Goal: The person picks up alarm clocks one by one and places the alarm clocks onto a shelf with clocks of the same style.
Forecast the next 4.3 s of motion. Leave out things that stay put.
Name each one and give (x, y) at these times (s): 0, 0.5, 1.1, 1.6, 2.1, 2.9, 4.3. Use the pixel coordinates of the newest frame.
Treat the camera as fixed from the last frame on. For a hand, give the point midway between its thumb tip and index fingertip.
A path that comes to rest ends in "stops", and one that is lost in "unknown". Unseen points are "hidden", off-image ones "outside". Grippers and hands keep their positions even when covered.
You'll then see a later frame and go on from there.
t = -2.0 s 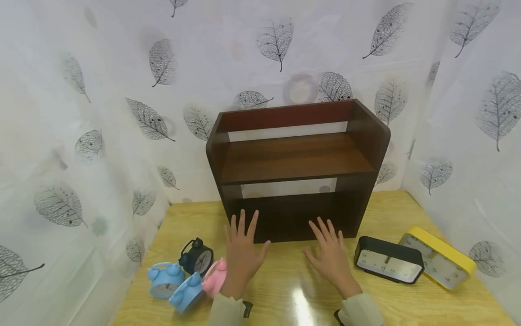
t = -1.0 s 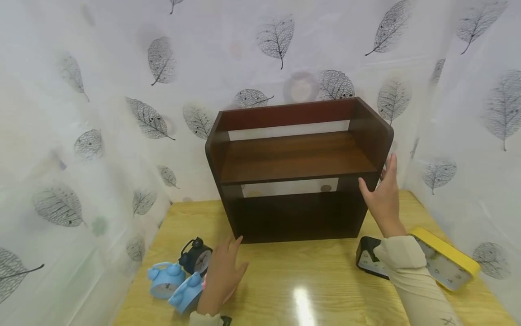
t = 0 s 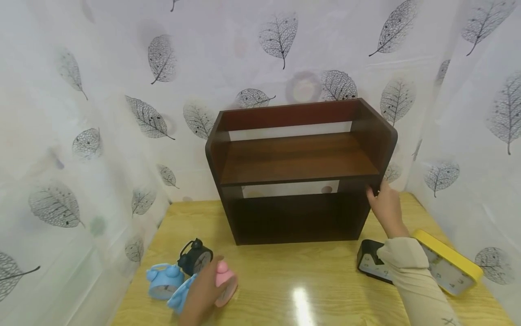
pink twin-bell alarm clock: (223, 283) (223, 283) (237, 274) (234, 274) (235, 270) (243, 265) (284, 231)
left hand: (227, 268) (224, 273) (236, 263) (229, 279) (234, 272) (237, 269) (278, 234)

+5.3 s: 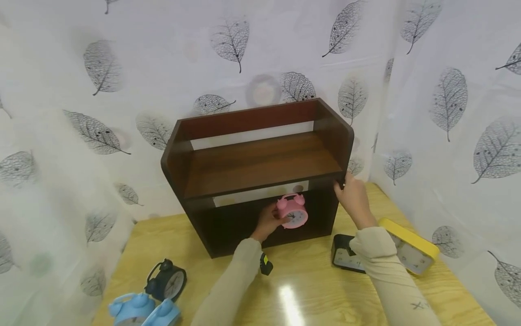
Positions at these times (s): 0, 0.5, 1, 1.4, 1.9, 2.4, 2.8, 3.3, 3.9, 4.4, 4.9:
pink twin-bell alarm clock: (292, 211) (298, 208) (302, 209) (303, 209) (303, 206) (307, 206) (307, 206) (308, 206) (307, 206) stops
left hand: (288, 213) (294, 210) (298, 211) (300, 211) (300, 206) (302, 206) (301, 205) (302, 207) (302, 208) (299, 206) (290, 211)

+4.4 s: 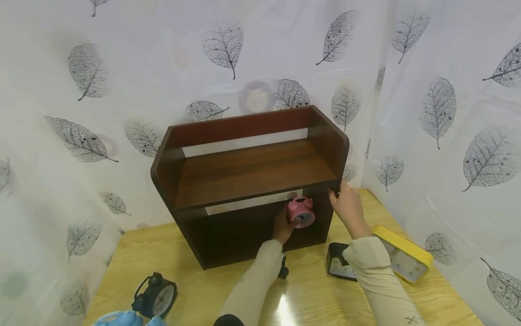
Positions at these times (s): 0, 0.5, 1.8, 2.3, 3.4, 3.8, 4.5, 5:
light blue twin-bell alarm clock: (157, 321) (157, 321) (157, 321) (157, 321) outside outside outside (179, 314)
left hand: (293, 213) (284, 218) (199, 273) (166, 301) (144, 325) outside outside (176, 317)

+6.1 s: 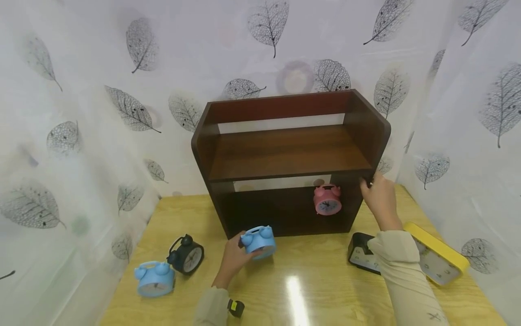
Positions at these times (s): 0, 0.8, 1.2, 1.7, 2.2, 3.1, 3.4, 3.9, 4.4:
light blue twin-bell alarm clock: (260, 243) (275, 233) (278, 227) (281, 221) (282, 214) (291, 200) (297, 200) (301, 202) (301, 203)
left hand: (258, 245) (273, 234) (276, 228) (279, 221) (279, 214) (288, 198) (295, 198) (300, 201) (301, 202)

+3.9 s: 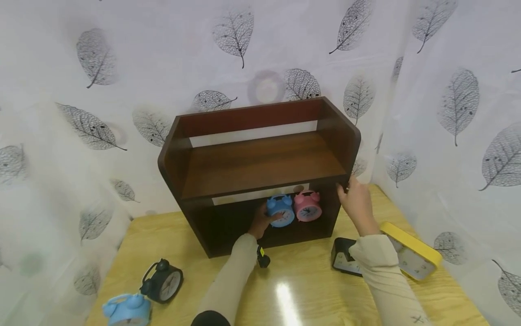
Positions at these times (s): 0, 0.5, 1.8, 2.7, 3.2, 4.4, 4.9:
left hand: (280, 209) (281, 210) (281, 207) (275, 212) (266, 221) (201, 253) (170, 261)

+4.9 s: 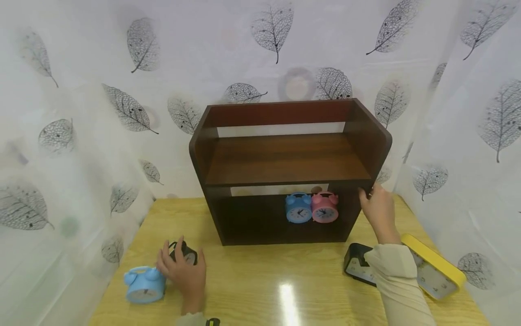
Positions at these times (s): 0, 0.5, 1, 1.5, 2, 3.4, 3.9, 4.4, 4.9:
black twin-bell alarm clock: (182, 259) (179, 259) (186, 258) (196, 257) (195, 257) (200, 259) (206, 261) (230, 246) (251, 222)
left hand: (190, 244) (182, 248) (187, 249) (196, 249) (186, 254) (193, 263) (205, 266) (229, 250) (249, 223)

